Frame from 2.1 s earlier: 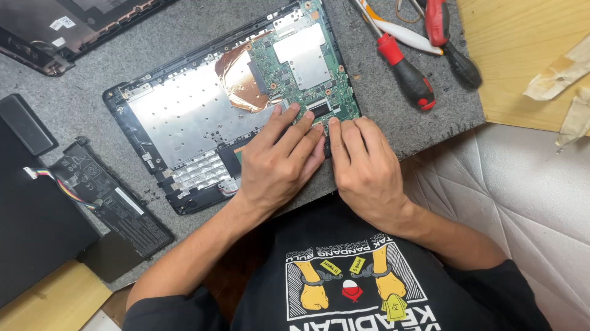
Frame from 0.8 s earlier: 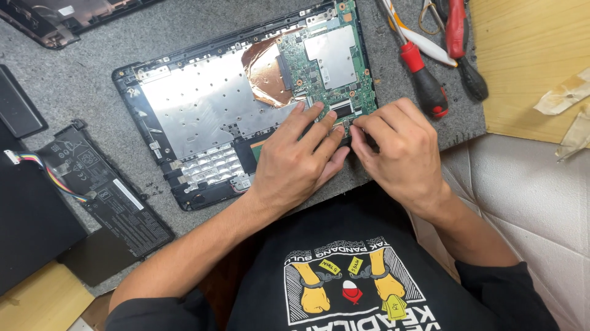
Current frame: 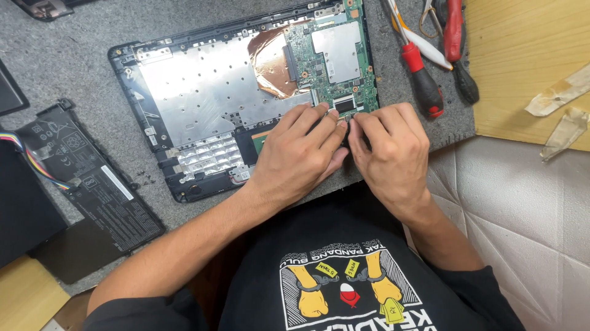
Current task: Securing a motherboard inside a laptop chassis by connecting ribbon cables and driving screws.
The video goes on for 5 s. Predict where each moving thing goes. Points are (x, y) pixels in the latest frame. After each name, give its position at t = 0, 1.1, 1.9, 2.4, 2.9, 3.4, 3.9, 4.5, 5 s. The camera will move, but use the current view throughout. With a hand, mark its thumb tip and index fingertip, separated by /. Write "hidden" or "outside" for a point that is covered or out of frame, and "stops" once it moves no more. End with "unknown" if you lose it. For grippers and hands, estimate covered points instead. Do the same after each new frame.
open laptop chassis with green motherboard: (247, 103) (245, 102) (241, 103) (241, 102) (250, 99) (266, 109) (267, 108) (259, 112) (259, 110)
left hand: (348, 146)/(343, 123) (340, 137)/(339, 122) (342, 144)/(339, 125) (342, 143)/(341, 124) (348, 159)/(344, 126) (347, 158)/(355, 123) (346, 134)/(347, 106) (349, 131)/(340, 104) (350, 132)/(340, 104)
right hand: (355, 119)/(356, 120) (355, 129)/(353, 116) (359, 120)/(356, 106) (363, 118)/(359, 117) (359, 117)/(362, 120) (371, 116)/(368, 114) (365, 121)/(362, 121) stops

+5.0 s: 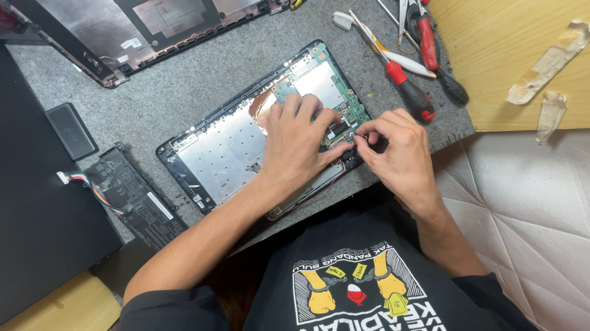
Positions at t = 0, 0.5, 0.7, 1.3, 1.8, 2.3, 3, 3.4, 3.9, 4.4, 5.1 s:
open laptop chassis with green motherboard: (267, 138) (269, 138) (269, 137) (269, 132) (281, 125) (281, 124) (279, 121) (283, 119) (282, 120) (278, 122) (278, 124)
left hand: (349, 145)/(335, 123) (347, 145)/(336, 123) (348, 145)/(343, 126) (348, 139)/(348, 136) (342, 137)/(344, 132) (347, 137)/(350, 133) (344, 140)/(350, 130) (344, 136)/(348, 132) (344, 135)/(343, 134) (346, 138)/(344, 136) (348, 138)/(348, 134)

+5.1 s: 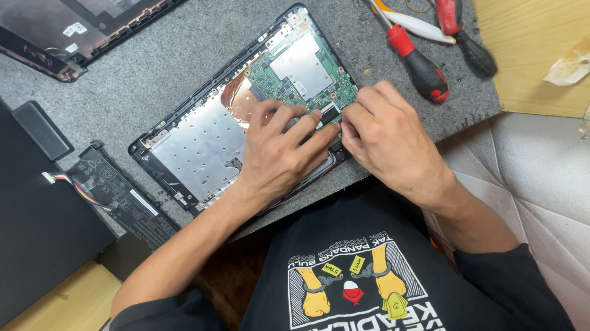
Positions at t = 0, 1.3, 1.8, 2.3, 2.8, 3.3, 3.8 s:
open laptop chassis with green motherboard: (252, 117) (274, 113) (275, 113) (273, 109) (272, 108) (268, 113) (265, 122)
left hand: (333, 132)/(333, 127) (339, 133)/(342, 123) (342, 130)/(344, 122) (349, 124)/(340, 123) (348, 117)/(340, 126) (346, 124)/(340, 123) (343, 125)/(340, 124)
right hand: (342, 120)/(353, 126) (356, 122)/(360, 123) stops

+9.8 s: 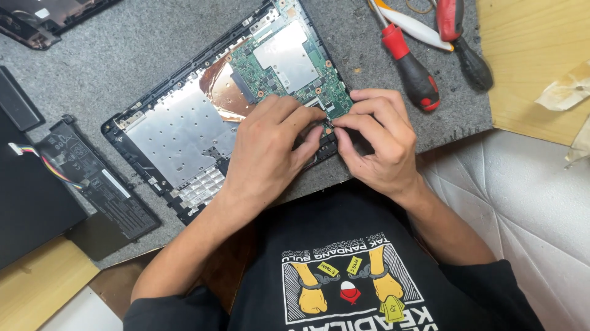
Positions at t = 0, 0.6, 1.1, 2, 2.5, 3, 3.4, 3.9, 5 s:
left hand: (322, 126)/(321, 119) (318, 132)/(315, 129) (315, 138)/(309, 138) (316, 138)/(306, 141) (313, 138)/(308, 140) (314, 138)/(306, 143) (315, 138)/(309, 141) (318, 139)/(309, 141) (314, 134)/(298, 149)
right hand: (334, 124)/(336, 122) (331, 120)/(332, 122) (326, 118)/(329, 118) (329, 120)/(325, 121) (329, 120)/(323, 121) (324, 121)/(323, 120) (324, 118)/(322, 121) (323, 118)/(323, 120) (310, 118)/(318, 119)

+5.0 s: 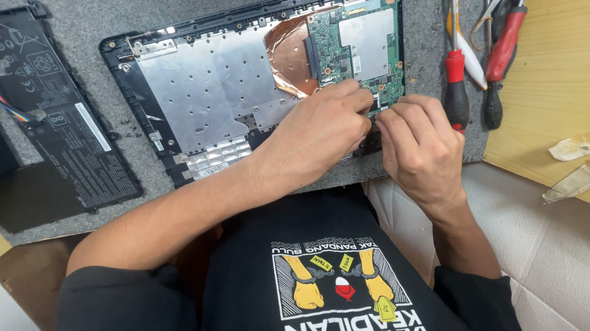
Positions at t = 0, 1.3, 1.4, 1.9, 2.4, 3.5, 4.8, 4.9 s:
left hand: (363, 130)/(342, 141) (363, 136)/(351, 135) (362, 136)/(352, 135) (364, 132)/(348, 138) (361, 129)/(349, 137) (362, 124)/(350, 138) (374, 137)/(380, 122) (380, 132)/(380, 121)
right hand: (384, 115)/(383, 117) (385, 119)/(386, 121) (385, 117)/(385, 120) (380, 119)/(382, 118) (382, 114)/(382, 110) (383, 118)/(379, 117) (403, 124)/(401, 121) (403, 122)/(401, 121)

